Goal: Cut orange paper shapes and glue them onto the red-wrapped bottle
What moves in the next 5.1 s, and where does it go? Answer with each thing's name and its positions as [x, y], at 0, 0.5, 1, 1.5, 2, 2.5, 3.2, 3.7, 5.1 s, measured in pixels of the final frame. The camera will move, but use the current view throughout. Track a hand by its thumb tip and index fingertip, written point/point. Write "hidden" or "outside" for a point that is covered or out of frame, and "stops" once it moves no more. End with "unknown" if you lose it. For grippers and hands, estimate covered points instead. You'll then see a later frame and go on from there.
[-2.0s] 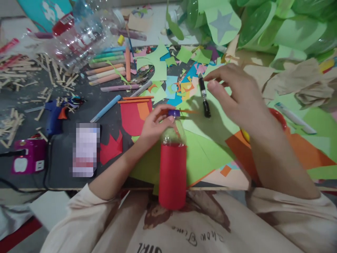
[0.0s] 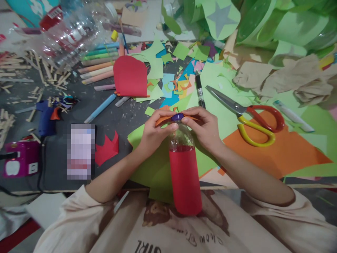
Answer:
red-wrapped plastic bottle with orange paper on its purple cap: [184, 167] [184, 157] [169, 123] [188, 92] [206, 98] [225, 98] [184, 105] [168, 127] [168, 107]
black marker pen: [200, 91] [200, 91] [200, 91] [192, 87] [185, 83] [200, 90] stops
left hand: [180, 126]/[173, 116] [169, 117]/[165, 106] [130, 94]/[122, 87] [119, 98]/[134, 89] [149, 106]/[136, 83] [173, 124]/[162, 101] [167, 122]/[167, 106] [159, 116]/[148, 85] [159, 111]/[156, 87]
right hand: [180, 118]/[181, 117] [192, 114]/[187, 100] [196, 154]/[177, 117] [229, 82]/[225, 80] [261, 73]/[237, 81] [316, 61]/[263, 73] [190, 120]/[190, 94] [171, 146]/[168, 107] [181, 134]/[169, 118]

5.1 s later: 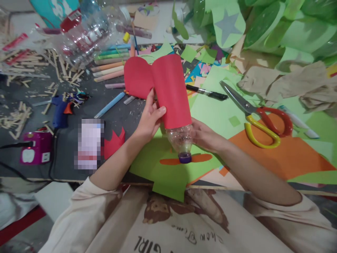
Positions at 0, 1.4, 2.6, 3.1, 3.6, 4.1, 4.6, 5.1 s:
rounded red paper wing: [136, 76] [136, 76] [136, 76] [136, 76] [136, 76] [123, 68] [122, 71] [115, 69]
rounded red paper wing: [146, 81] [146, 81] [146, 81] [146, 81] [146, 81] [131, 68] [133, 73] [130, 69]
left hand: [166, 110]/[164, 87] [166, 110]/[163, 83] [172, 114]/[168, 85] [171, 113]/[170, 85] [164, 108]/[166, 96] [148, 100]/[140, 77] [138, 94]/[138, 81] [127, 79]/[126, 74]
right hand: [187, 132]/[174, 117] [181, 131]/[179, 108] [184, 133]/[188, 94] [186, 134]/[193, 88] [186, 129]/[191, 94] [186, 127]/[192, 94] [186, 127]/[190, 96] [186, 127]/[190, 98]

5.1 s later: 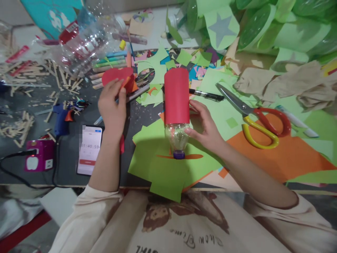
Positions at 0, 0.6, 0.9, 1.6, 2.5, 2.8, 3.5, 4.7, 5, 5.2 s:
red-wrapped plastic bottle with orange paper on its purple cap: [177, 111] [177, 110] [177, 110] [174, 99] [175, 70] stops
rounded orange paper strip: hidden hidden hidden [110, 67] [177, 128] [177, 130] [180, 128] [180, 134] [181, 135] [181, 132]
rounded red paper wing: [125, 78] [147, 79] [148, 87] stops
left hand: [124, 87]/[124, 81] [136, 95]/[131, 81] [134, 91]/[130, 84] [94, 59]/[95, 74] [179, 120]/[169, 130] [178, 121]/[172, 128] [178, 127]/[177, 125] [179, 130]/[177, 128] [177, 130]/[178, 129] [177, 126]/[175, 129]
right hand: [183, 131]/[186, 102] [182, 130]/[185, 102] [183, 129]/[185, 103] [177, 151]/[165, 140] [177, 133]/[175, 116] [176, 133]/[173, 123] [177, 134]/[175, 123] [181, 130]/[180, 125] [180, 131]/[180, 129] [178, 131]/[179, 128]

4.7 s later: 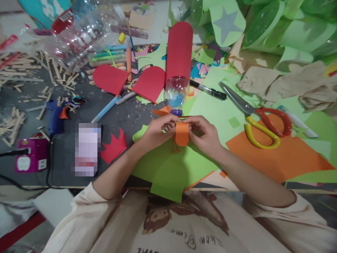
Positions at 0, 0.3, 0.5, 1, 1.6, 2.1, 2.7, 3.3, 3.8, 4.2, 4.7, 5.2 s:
rounded orange paper strip: [182, 134] [183, 134] [183, 131] [181, 130] [177, 129] [178, 125] [178, 130] [178, 129] [179, 130] [181, 135] [182, 126] [182, 125]
left hand: [182, 129]/[179, 128] [179, 130]/[181, 129] [179, 125]/[177, 128] [175, 126]/[175, 125] [180, 122]/[165, 133] [183, 124]/[174, 127] [187, 131]/[181, 126] [187, 128]/[179, 128] [186, 130]/[176, 130] [185, 131]/[177, 132] [182, 129]/[172, 128] [182, 125]/[171, 134]
right hand: [183, 129]/[182, 125] [182, 130]/[182, 128] [181, 130]/[181, 127] [181, 128]/[181, 132] [179, 137]/[188, 140] [180, 130]/[186, 135] [185, 127]/[184, 129] [184, 128]/[186, 128] [184, 128]/[185, 129] [187, 123]/[186, 124] [184, 128]/[188, 132] [183, 127]/[187, 132]

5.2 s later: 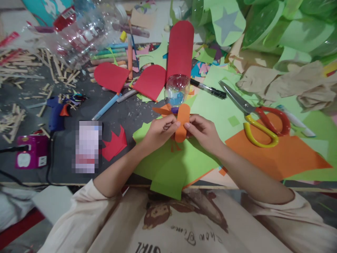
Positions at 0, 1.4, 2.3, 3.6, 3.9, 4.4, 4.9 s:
rounded orange paper strip: [182, 123] [182, 123] [182, 126] [182, 122] [185, 123] [187, 134] [183, 126]
left hand: [182, 123]/[171, 131] [179, 129]/[182, 119] [178, 122]/[181, 128] [184, 122]/[173, 125] [186, 125]/[174, 128] [191, 133]/[181, 138] [183, 124]/[173, 132]
right hand: [183, 125]/[187, 130] [183, 128]/[189, 135] [189, 128]/[189, 131] [190, 122]/[191, 127] [193, 121]/[193, 128] [195, 121]/[197, 129] [182, 128]/[184, 131]

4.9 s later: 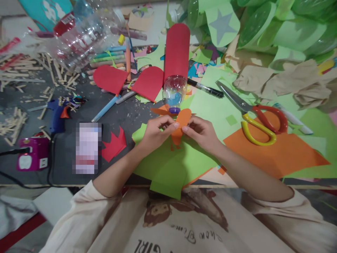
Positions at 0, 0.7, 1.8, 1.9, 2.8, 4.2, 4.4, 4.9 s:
left hand: [180, 123]/[171, 132] [181, 125]/[171, 132] [182, 128]/[173, 134] [182, 127]/[174, 131] [180, 124]/[175, 126] [184, 139]/[189, 124] [181, 132]/[185, 124] [171, 115]/[171, 123]
right hand: [180, 128]/[183, 131] [180, 127]/[181, 130] [179, 127]/[185, 133] [181, 126]/[185, 132] [181, 123]/[183, 129] [183, 122]/[188, 128] [182, 123]/[185, 128] [181, 127]/[183, 134]

